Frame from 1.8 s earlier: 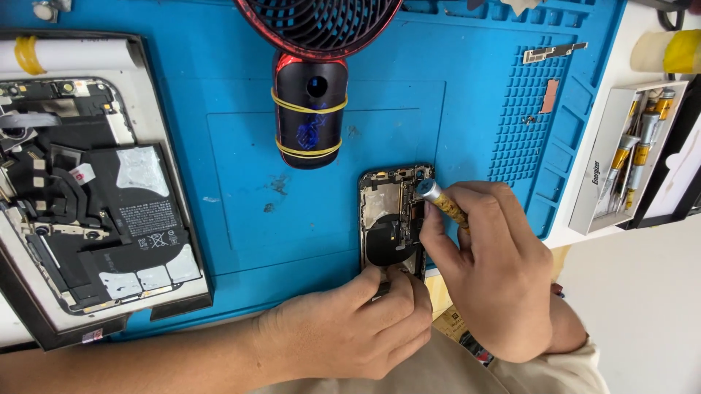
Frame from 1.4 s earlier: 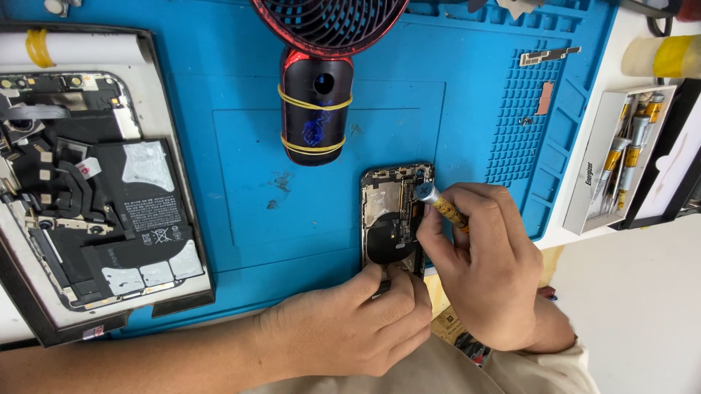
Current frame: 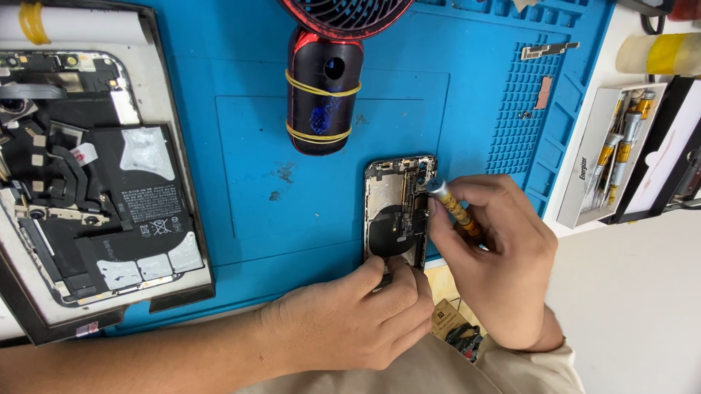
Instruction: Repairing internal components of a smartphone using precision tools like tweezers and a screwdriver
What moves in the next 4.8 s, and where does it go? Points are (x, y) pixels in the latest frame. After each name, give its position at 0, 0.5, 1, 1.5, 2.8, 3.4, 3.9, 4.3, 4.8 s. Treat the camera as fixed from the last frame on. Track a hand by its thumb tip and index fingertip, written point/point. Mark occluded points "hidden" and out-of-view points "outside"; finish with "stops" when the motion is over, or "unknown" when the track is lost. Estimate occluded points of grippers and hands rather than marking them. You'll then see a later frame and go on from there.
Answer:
yellow precision screwdriver with silver cap: (460, 214) (456, 209) (454, 208) (439, 207) (491, 201) (458, 196) (459, 196) (482, 190) (574, 149)
left hand: (418, 313)/(415, 289) (418, 310)/(412, 292) (418, 309)/(410, 290) (421, 314)/(415, 291) (420, 312)/(424, 286) (423, 307)/(420, 283) (422, 311)/(422, 286) (422, 309)/(426, 287) (416, 327)/(423, 293)
right hand: (435, 199)/(449, 204) (437, 194)/(454, 199) (439, 199)/(445, 192) (437, 206)/(445, 197) (453, 202)/(472, 192) (441, 199)/(450, 183) (440, 196)/(452, 183) (456, 188)/(464, 190) (554, 134)/(567, 137)

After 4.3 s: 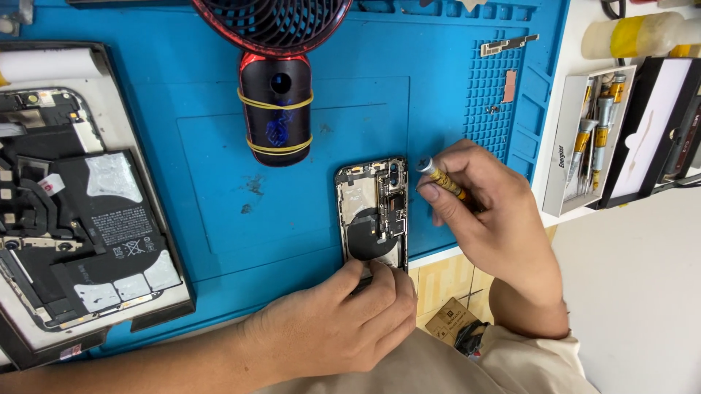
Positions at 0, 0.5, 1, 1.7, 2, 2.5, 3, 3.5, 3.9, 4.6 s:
yellow precision screwdriver with silver cap: (451, 187) (540, 139) (535, 120) (539, 125) (538, 124) (539, 124) (535, 126) (478, 238) (572, 248) (505, 245)
left hand: (398, 309)/(404, 287) (398, 328)/(404, 293) (397, 329)/(404, 293) (396, 328)/(404, 293) (395, 326)/(404, 294) (400, 325)/(405, 292) (400, 325)/(405, 291) (400, 312)/(401, 285) stops
right hand: (426, 187)/(434, 188) (519, 126)/(532, 128) (518, 109)/(532, 108) (519, 110)/(530, 109) (517, 109)/(528, 109) (521, 110)/(530, 109) (515, 110)/(526, 110) (443, 234)/(454, 222) (560, 245)/(556, 237) (479, 233)/(567, 252)

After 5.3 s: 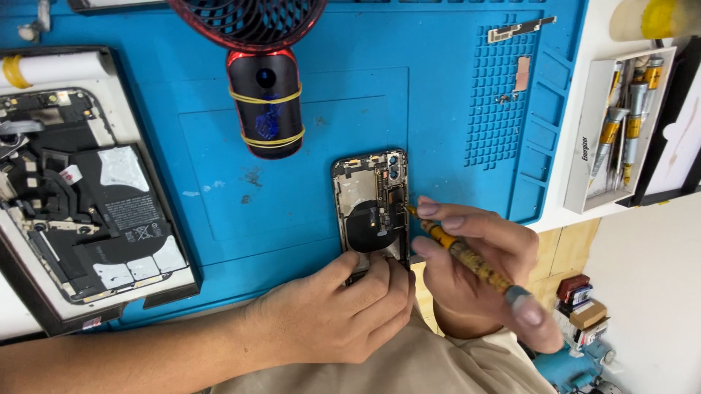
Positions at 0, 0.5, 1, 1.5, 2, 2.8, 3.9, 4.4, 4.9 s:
open smartphone chassis: (373, 219) (373, 219) (376, 219) (376, 218) (375, 217) (369, 219) (369, 221) (362, 233) (400, 229)
yellow precision screwdriver with silver cap: (469, 257) (467, 259) (479, 251) (482, 245) (497, 236) (541, 195) (534, 200) (677, 196) hidden
left hand: (398, 301)/(399, 281) (401, 312)/(413, 281) (399, 301)/(404, 281) (400, 297)/(402, 280) (400, 293)/(399, 281) (397, 308)/(413, 281) (401, 309)/(414, 279) (393, 318)/(410, 295) (425, 295)/(432, 296)
right hand: (424, 244)/(474, 227) (409, 235)/(515, 296) (432, 260)/(507, 256) (431, 231)/(546, 281) (452, 215)/(572, 269) (511, 170)/(516, 158) (512, 177)/(511, 177) (661, 193)/(617, 219) (499, 234)/(512, 206)

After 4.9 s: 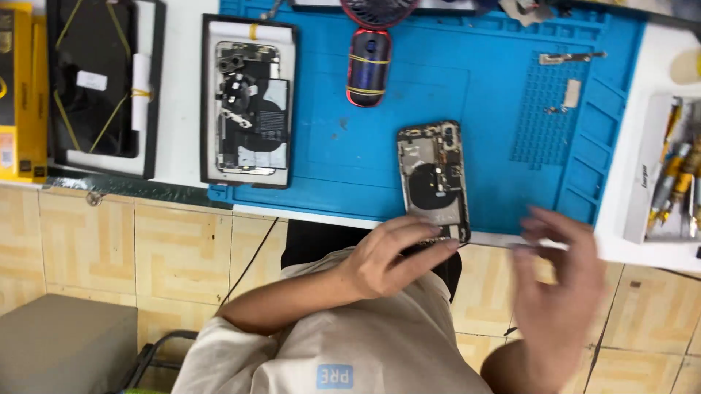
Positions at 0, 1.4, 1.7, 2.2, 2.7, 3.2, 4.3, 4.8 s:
open smartphone chassis: (434, 183) (428, 195) (443, 207) (446, 218) (447, 219) (454, 228) (417, 207) (414, 207)
long orange and black precision knife: hidden hidden hidden hidden hidden hidden (514, 271) (497, 276)
left hand: (445, 250)/(448, 240) (407, 236)/(387, 160) (397, 242)/(387, 168) (416, 258)/(387, 194) (414, 261)/(383, 193) (425, 270)/(396, 201) (402, 266)/(361, 216) (403, 257)/(365, 217)
right hand: (539, 246)/(554, 217) (445, 236)/(443, 171) (513, 253)/(529, 205) outside outside outside (451, 248)/(474, 240) (433, 243)/(459, 238)

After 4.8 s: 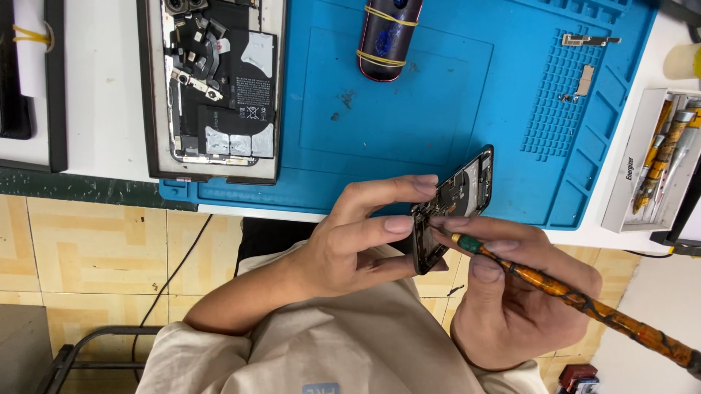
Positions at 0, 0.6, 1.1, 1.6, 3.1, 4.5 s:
open smartphone chassis: (451, 208) (451, 206) (457, 206) (462, 206) (456, 189) (486, 176)
long orange and black precision knife: (575, 298) (569, 292) (575, 254) (581, 251) (629, 252) (594, 98)
left hand: (425, 260)/(406, 225) (425, 263)/(403, 226) (427, 265)/(402, 226) (432, 267)/(401, 228) (421, 241)/(412, 174) (441, 181)/(462, 145)
right hand: (490, 257)/(514, 247) (480, 250)/(508, 245) (493, 231)/(509, 226) (509, 239)/(515, 228) (586, 244)/(590, 234) (494, 145)/(505, 122)

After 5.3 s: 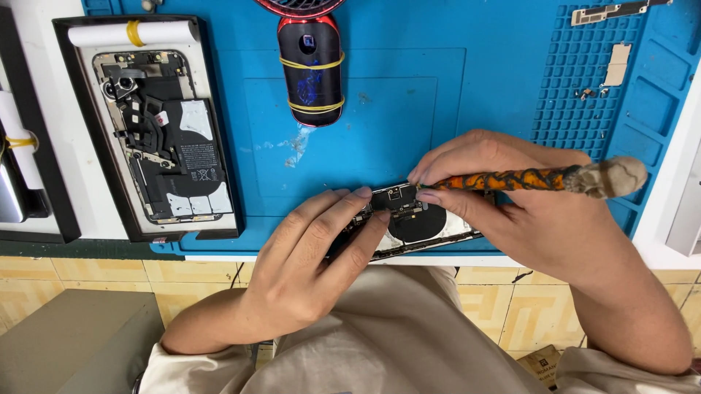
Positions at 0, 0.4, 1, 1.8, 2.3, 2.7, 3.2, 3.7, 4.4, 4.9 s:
open smartphone chassis: (407, 219) (413, 218) (408, 219) (407, 217) (408, 220) (409, 225) (405, 233) (407, 234) (387, 237) (399, 232)
long orange and black precision knife: (520, 180) (498, 110) (416, 81) (406, 85) (406, 87) (404, 92) (407, 97) (409, 103) (467, 343) (573, 273)
left hand: (370, 229)/(382, 215) (378, 228)/(382, 202) (377, 229)/(388, 204) (384, 223)/(390, 198) (381, 228)/(389, 201) (381, 227)/(391, 206) (371, 236)/(389, 208) (369, 232)/(388, 215) (355, 227)/(358, 216) (362, 232)/(374, 222)
right hand: (428, 195)/(422, 181) (417, 181)/(415, 158) (400, 164)/(423, 39) (401, 161)/(412, 53) (402, 161)/(413, 62) (399, 164)/(405, 99) (404, 167)/(408, 92) (403, 168)/(406, 98) (424, 309)/(422, 279) (506, 258)/(504, 230)

